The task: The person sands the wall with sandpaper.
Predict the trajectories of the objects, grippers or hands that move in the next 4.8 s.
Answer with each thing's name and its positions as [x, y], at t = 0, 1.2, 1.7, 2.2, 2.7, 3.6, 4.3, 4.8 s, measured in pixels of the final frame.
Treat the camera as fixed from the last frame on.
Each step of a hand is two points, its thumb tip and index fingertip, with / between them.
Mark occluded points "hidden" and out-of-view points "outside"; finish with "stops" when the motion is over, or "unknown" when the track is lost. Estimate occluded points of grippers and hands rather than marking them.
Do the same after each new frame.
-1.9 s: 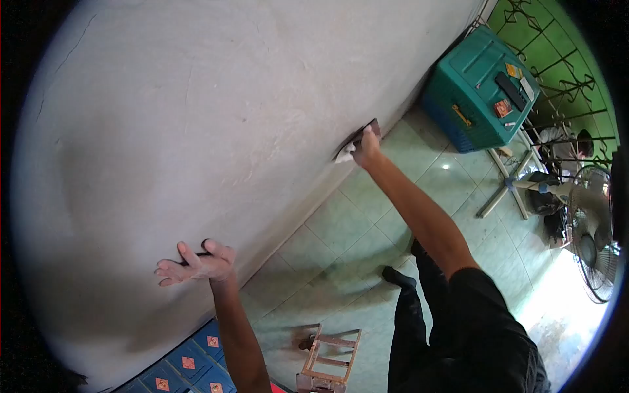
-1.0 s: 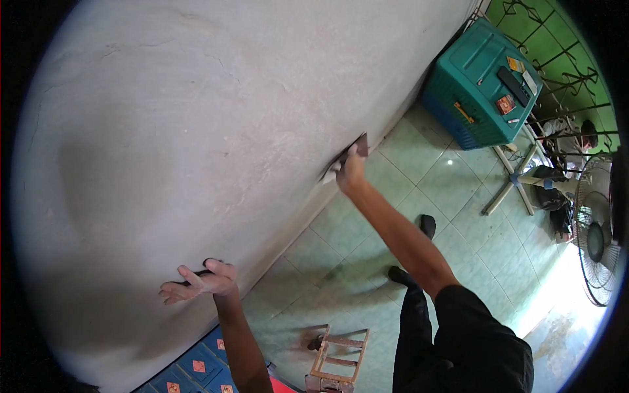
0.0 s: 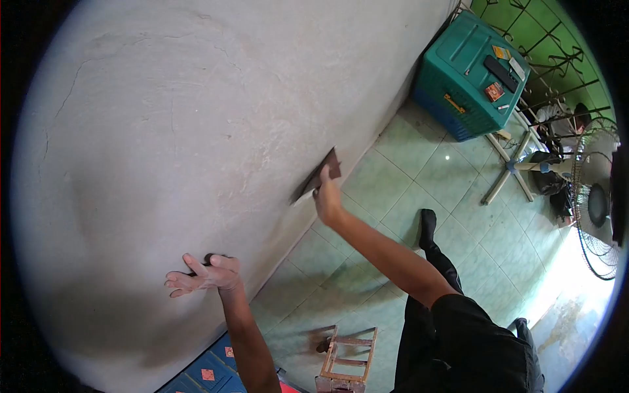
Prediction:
reddish-brown sandpaper sheet: [320, 171] [336, 148] [336, 148] [368, 111] [373, 109] [360, 128] [365, 124] [356, 134]
left hand: [211, 254]/[180, 250] [213, 257]/[182, 250] [213, 258]/[180, 250] [215, 256]/[182, 252] [214, 259]/[181, 258] [287, 163]/[261, 139] [287, 155]/[254, 131] [288, 157]/[253, 134]
right hand: [328, 162]/[321, 161] [325, 151]/[327, 142] [329, 151]/[328, 144] [376, 96]/[359, 94] [382, 92]/[380, 84] [367, 118]/[360, 108] [371, 108]/[362, 103] [362, 119]/[355, 116]

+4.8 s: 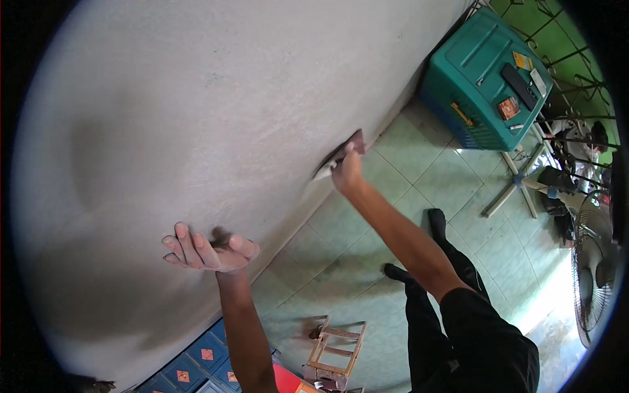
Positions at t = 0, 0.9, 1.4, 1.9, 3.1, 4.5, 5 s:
reddish-brown sandpaper sheet: [341, 153] [333, 160] [344, 152] [351, 148] [332, 151] [329, 207] [369, 217]
left hand: [234, 235]/[193, 229] [234, 235]/[191, 228] [235, 234]/[193, 228] [235, 235]/[198, 221] [233, 235]/[200, 221] [313, 222]/[287, 212] [360, 215]/[355, 207]
right hand: [349, 137]/[342, 131] [341, 150]/[333, 146] [350, 141]/[338, 137] [360, 135]/[346, 134] [335, 141]/[330, 136] [339, 209]/[338, 210] [419, 4]/outside

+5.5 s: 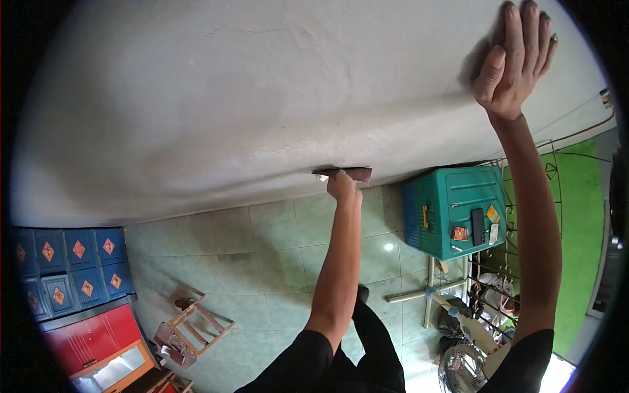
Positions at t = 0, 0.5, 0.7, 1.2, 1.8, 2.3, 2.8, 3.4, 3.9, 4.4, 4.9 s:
reddish-brown sandpaper sheet: [344, 175] [358, 173] [349, 177] [344, 177] [350, 178] [352, 179] [348, 175] [350, 177] [385, 170] [383, 175] [391, 171]
left hand: [343, 164]/[336, 159] [360, 167]/[353, 157] [348, 170]/[351, 164] [343, 169]/[344, 163] [345, 167]/[348, 160] [352, 170]/[344, 163] [346, 168]/[338, 160] [347, 169]/[342, 163] [381, 158]/[377, 152] [385, 165]/[379, 160] [393, 168]/[387, 159]
right hand: [502, 47]/[509, 1] [503, 52]/[509, 4] [502, 50]/[505, 10] [503, 49]/[510, 8] [507, 94]/[530, 78] [427, 151]/[440, 143] [434, 142]/[449, 129] [430, 149]/[445, 137] [437, 125]/[452, 122] [437, 122]/[451, 131] [476, 126]/[454, 122]

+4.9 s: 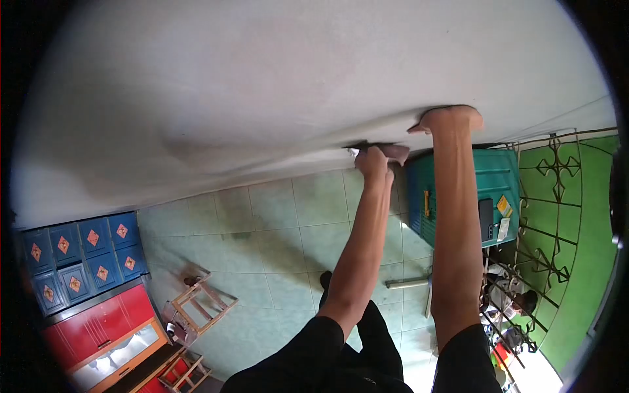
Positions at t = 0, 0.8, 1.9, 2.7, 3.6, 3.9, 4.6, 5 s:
reddish-brown sandpaper sheet: [379, 152] [333, 156] [212, 177] [199, 182] [160, 183] [165, 179] stops
left hand: [382, 149]/[376, 139] [333, 148]/[326, 137] [213, 176]/[215, 168] [200, 181]/[202, 177] [173, 190]/[155, 185] [177, 189]/[162, 180] stops
right hand: [477, 101]/[450, 96] [478, 102]/[449, 95] [255, 161]/[303, 126] [173, 174]/[172, 156] [179, 171]/[175, 160] [179, 171]/[177, 159] [176, 174]/[169, 161] [180, 177]/[176, 163]

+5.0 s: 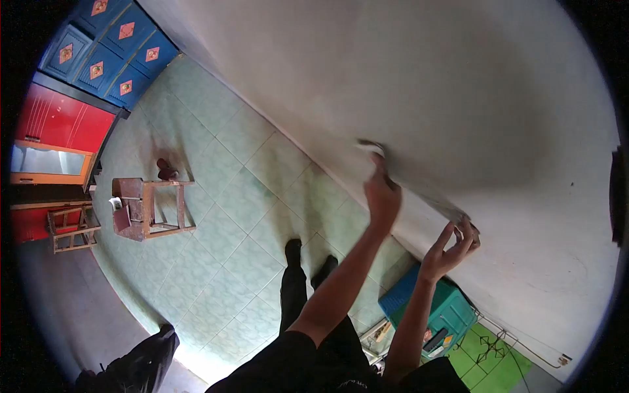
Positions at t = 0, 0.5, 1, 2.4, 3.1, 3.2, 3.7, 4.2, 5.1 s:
reddish-brown sandpaper sheet: [377, 157] [348, 142] [385, 149] [314, 137] [287, 82] [277, 88] [277, 90] [286, 89] [277, 68]
left hand: [385, 178]/[374, 148] [365, 157]/[353, 133] [394, 184]/[379, 148] [316, 133]/[321, 133] [292, 96]/[286, 76] [279, 87]/[285, 88] [282, 95]/[283, 88] [291, 100]/[289, 86] [280, 87]/[271, 67]
right hand: [452, 224]/[463, 217] [456, 228]/[463, 221] [452, 226]/[456, 221] [409, 200]/[417, 202] [394, 161]/[385, 153] [395, 158]/[387, 150] [398, 158]/[387, 145] [387, 162]/[383, 151] [367, 158]/[365, 153]

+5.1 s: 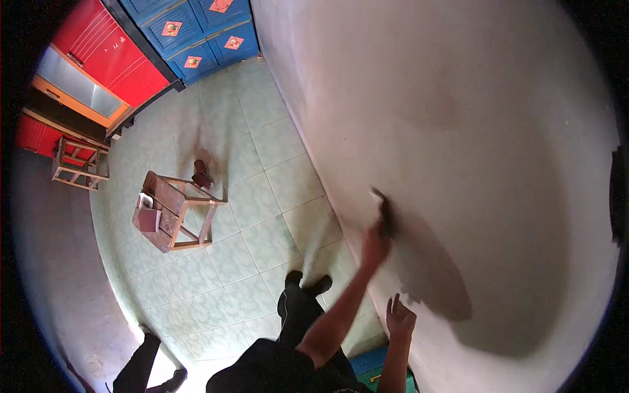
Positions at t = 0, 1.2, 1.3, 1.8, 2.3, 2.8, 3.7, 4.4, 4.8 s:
reddish-brown sandpaper sheet: [383, 210] [378, 170] [367, 139] [365, 125] [368, 127] [376, 130] [358, 9] [371, 95] hidden
left hand: [378, 230]/[379, 207] [383, 179]/[378, 163] [379, 153]/[369, 129] [371, 141]/[371, 139] [371, 139]/[375, 136] [395, 147]/[387, 117] [371, 27]/[374, 5] [396, 102]/[400, 75] unknown
right hand: [406, 302]/[405, 296] [408, 282]/[401, 278] [406, 281]/[400, 279] [396, 280]/[399, 272] [406, 267]/[405, 257] [397, 257]/[384, 231] [404, 237]/[380, 230] [404, 232]/[394, 222] [381, 219]/[372, 207]

